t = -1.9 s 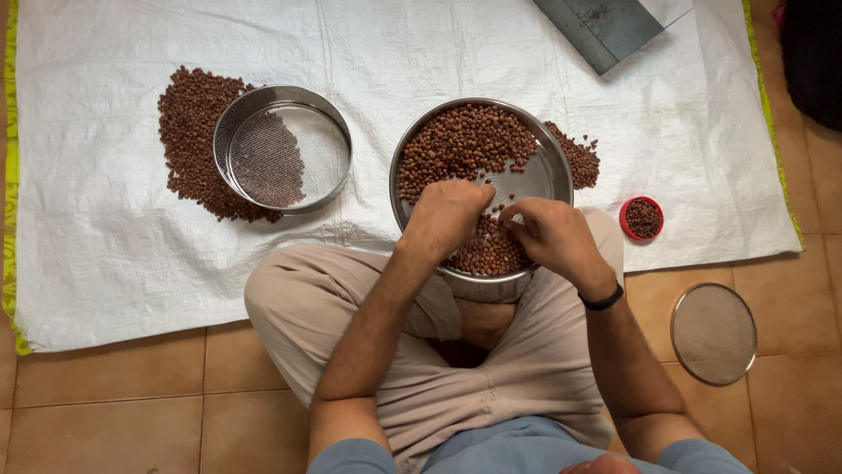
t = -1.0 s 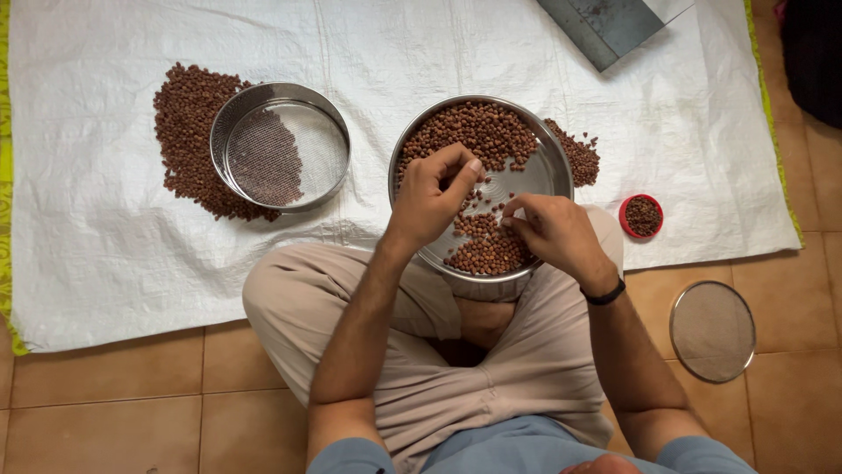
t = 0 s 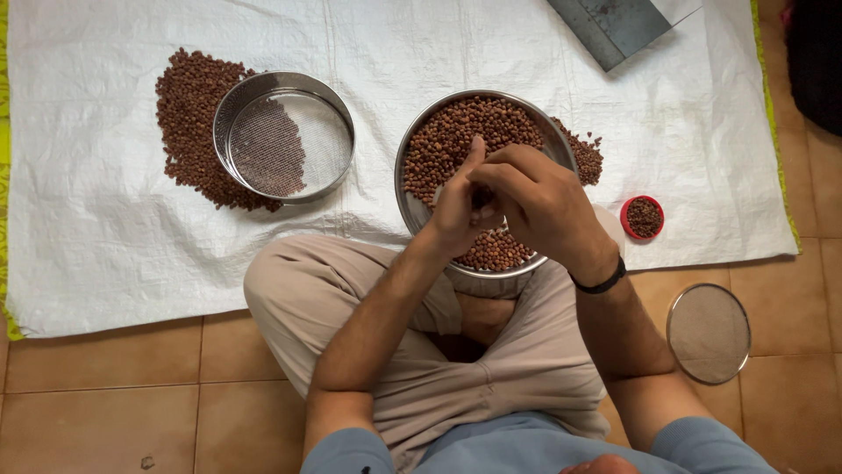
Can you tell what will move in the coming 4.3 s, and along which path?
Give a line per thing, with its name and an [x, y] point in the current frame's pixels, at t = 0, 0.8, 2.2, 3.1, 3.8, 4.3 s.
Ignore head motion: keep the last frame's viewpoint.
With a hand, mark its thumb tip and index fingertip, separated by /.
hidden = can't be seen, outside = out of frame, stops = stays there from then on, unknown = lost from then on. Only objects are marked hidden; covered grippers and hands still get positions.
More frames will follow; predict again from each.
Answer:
left hand: [472, 142]/[487, 193] [443, 131]/[454, 168] [353, 114]/[379, 144] [354, 119]/[378, 149] [470, 149]/[473, 183] [467, 138]/[481, 183]
right hand: [495, 185]/[478, 170] [514, 211]/[496, 187] [480, 218]/[451, 201] [507, 212]/[492, 197] [481, 230]/[466, 213] [515, 184]/[524, 162]

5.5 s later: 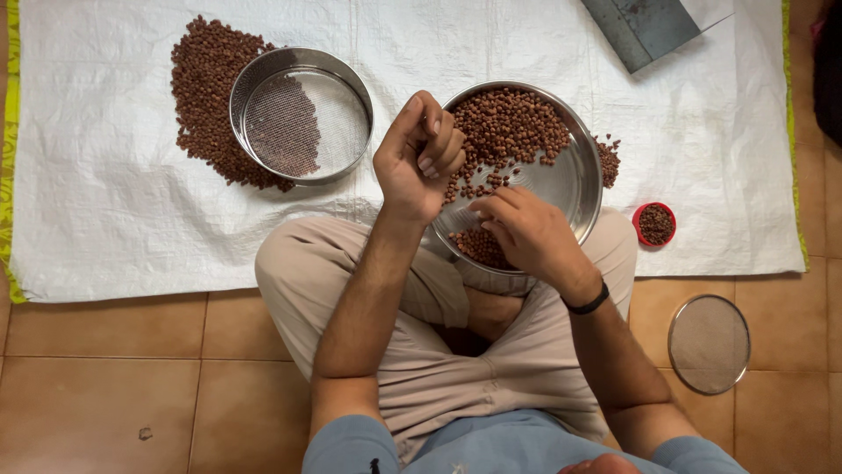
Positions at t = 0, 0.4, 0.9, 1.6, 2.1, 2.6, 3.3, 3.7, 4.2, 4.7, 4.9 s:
left hand: [412, 101]/[428, 132] [466, 115]/[472, 146] [489, 123]/[498, 173] [394, 86]/[413, 122] [397, 89]/[416, 120] [397, 84]/[418, 119] [402, 85]/[423, 119] [405, 83]/[426, 116] [404, 82]/[425, 114] [411, 82]/[430, 113] [412, 81]/[429, 114]
right hand: [484, 225]/[476, 209] [482, 229]/[476, 218] [510, 167]/[522, 153] [499, 182]/[497, 174] [475, 200]/[462, 185] [474, 185]/[467, 178] [476, 152]/[477, 146] [463, 164]/[457, 158] [507, 142]/[500, 136] [458, 179]/[453, 167] [456, 182]/[450, 171]

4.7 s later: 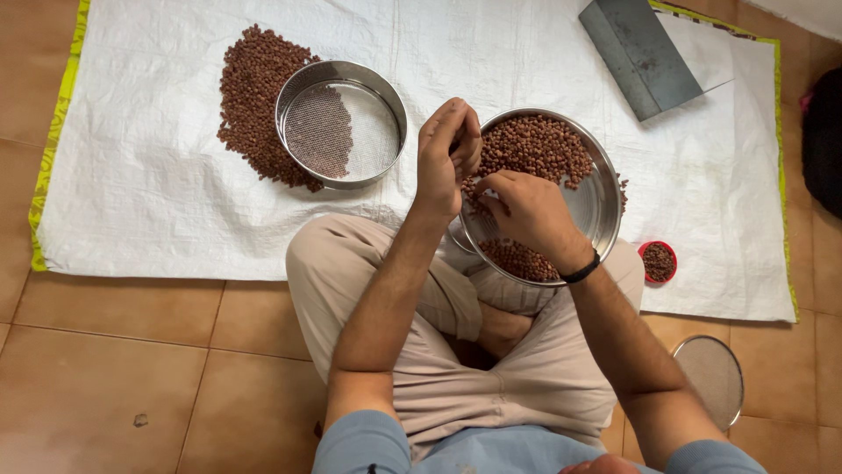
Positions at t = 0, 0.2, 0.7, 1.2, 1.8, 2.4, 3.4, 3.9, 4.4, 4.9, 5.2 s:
left hand: [458, 105]/[471, 135] [459, 104]/[470, 136] [458, 104]/[471, 134] [457, 103]/[471, 134] [455, 104]/[468, 136] [509, 133]/[522, 179] [471, 143]/[495, 128] [472, 139]/[495, 134] stops
right hand: [485, 200]/[481, 188] [482, 202]/[478, 191] [485, 196]/[480, 195] [477, 212]/[480, 207] [480, 221]/[479, 215] [558, 173]/[557, 168] [516, 217]/[516, 209] [553, 201]/[540, 201] [510, 220]/[512, 213] [580, 195]/[567, 193] [538, 214]/[525, 196]

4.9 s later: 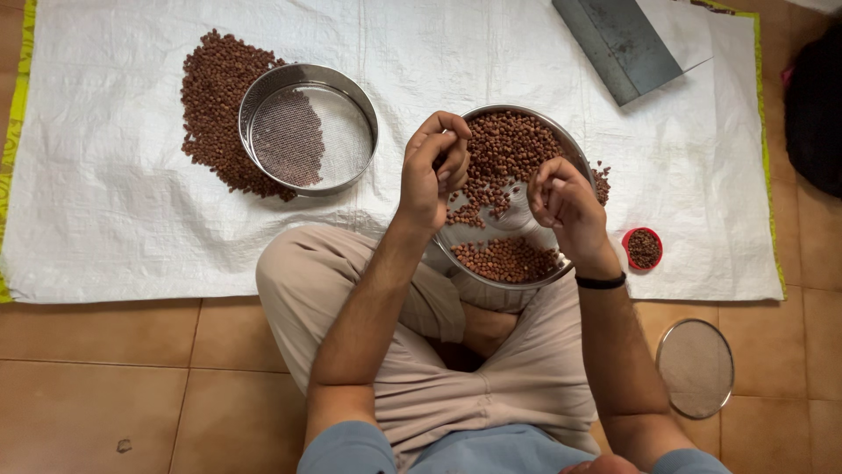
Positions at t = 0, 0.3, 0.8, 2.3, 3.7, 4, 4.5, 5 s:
right hand: [558, 187]/[546, 186] [519, 208]/[504, 191] [497, 202]/[496, 197] [515, 223]/[510, 213] [509, 208]/[504, 200] [512, 210]/[511, 204] [565, 224]/[562, 212] [547, 200]/[537, 172]

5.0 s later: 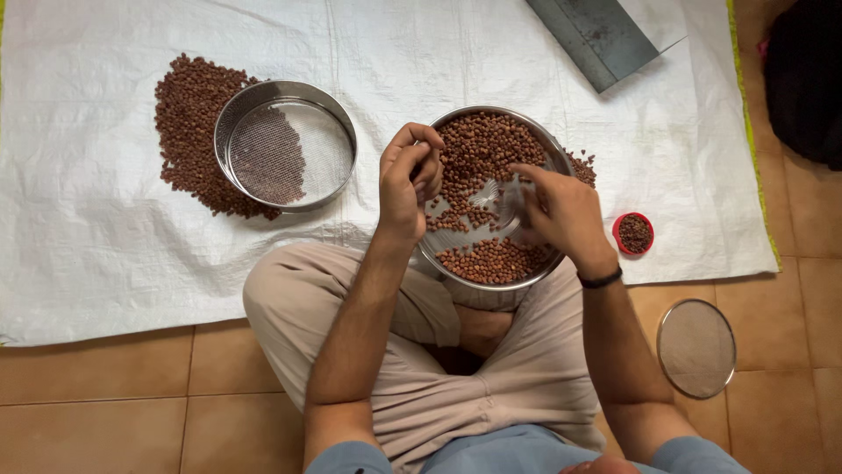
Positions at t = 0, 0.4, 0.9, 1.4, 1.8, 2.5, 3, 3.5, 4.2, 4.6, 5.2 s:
left hand: [423, 145]/[438, 145] [419, 143]/[434, 143] [417, 143]/[432, 143] [418, 142]/[433, 142] [418, 140]/[433, 143] [419, 142]/[434, 145] [420, 143]/[435, 145] [419, 144]/[434, 145] [559, 240]/[575, 282] [561, 268]/[579, 300] [603, 302]/[610, 333]
right hand: [526, 192]/[514, 166] [524, 182]/[516, 174] [491, 192]/[494, 185] [529, 170]/[525, 166] [524, 185]/[516, 174] [522, 195]/[528, 195] [525, 184]/[519, 173] [519, 188]/[523, 182] [555, 256]/[548, 238] [564, 287]/[568, 277] [648, 313]/[663, 313]

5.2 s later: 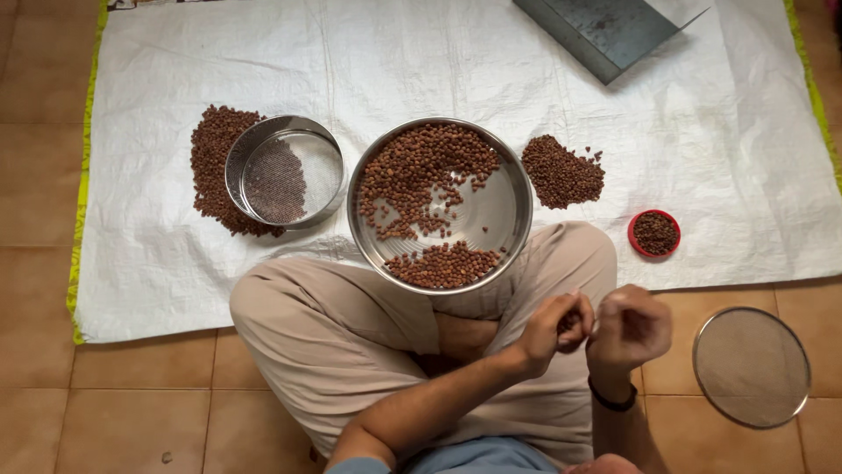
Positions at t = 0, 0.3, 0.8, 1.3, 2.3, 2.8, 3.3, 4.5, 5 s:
small handful of brown chickpeas: [568, 324] [587, 293] [612, 254] [630, 225] hidden hidden hidden hidden hidden
left hand: [571, 292]/[580, 324] [608, 293]/[599, 316] [620, 309]/[609, 316] [539, 319]/[534, 332] [505, 314]/[507, 326] [511, 328]/[514, 325] [429, 288]/[425, 281] [359, 222]/[364, 203] [356, 202]/[366, 187]
right hand: [610, 299]/[624, 298] [596, 291]/[561, 287] [594, 285]/[578, 284] [655, 208]/[648, 207] [681, 184]/[661, 178] [662, 173]/[663, 162] [572, 192]/[557, 195] [417, 221]/[391, 194] [405, 218]/[384, 200]

